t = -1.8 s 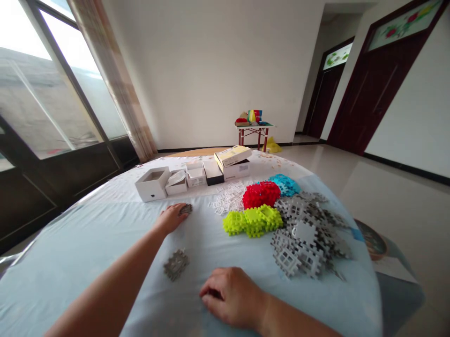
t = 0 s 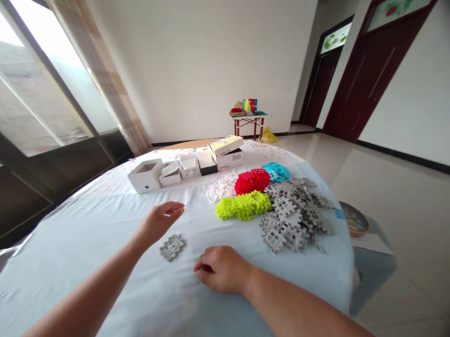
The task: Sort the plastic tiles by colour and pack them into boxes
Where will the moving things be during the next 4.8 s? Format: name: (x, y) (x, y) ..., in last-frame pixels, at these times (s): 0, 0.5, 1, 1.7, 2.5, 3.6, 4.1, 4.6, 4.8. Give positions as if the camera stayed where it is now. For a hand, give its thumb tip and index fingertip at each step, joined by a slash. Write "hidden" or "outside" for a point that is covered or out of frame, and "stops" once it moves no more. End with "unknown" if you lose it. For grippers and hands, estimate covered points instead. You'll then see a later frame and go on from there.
grey plastic tile: (172, 247) (172, 246) (162, 229) (269, 216) (259, 221) stops
left hand: (185, 210)/(185, 209) (172, 261)/(169, 250) (155, 232)/(154, 239) (260, 210)/(259, 213) (175, 241)/(175, 238) (201, 189)/(199, 190) (183, 223)/(186, 224) stops
right hand: (199, 275)/(195, 274) (198, 273)/(194, 273) (199, 273)/(194, 272) (200, 271)/(197, 271) (198, 273)/(194, 275) (199, 273)/(193, 271) (198, 271)/(194, 272) (198, 237)/(194, 238) (223, 168)/(221, 169)

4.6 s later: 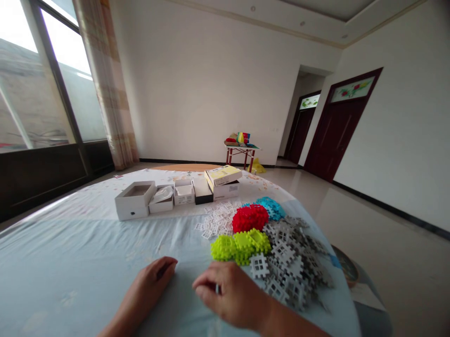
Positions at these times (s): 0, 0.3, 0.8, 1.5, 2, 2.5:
white cardboard shoebox: (224, 189) (224, 189) (222, 188) (224, 193) (216, 182) (147, 291)
pale yellow shoebox lid: (224, 175) (224, 175) (224, 174) (227, 175) (224, 160) (138, 258)
left hand: (176, 266)/(178, 268) (176, 267)/(179, 269) (177, 269)/(179, 273) (176, 268)/(179, 275) (170, 259)/(175, 260) (89, 260)/(98, 255)
right hand: (200, 289)/(193, 290) (225, 201)/(222, 202) (222, 192)/(224, 188) (223, 191)/(225, 189) (218, 184)/(216, 181) (151, 311)/(148, 310)

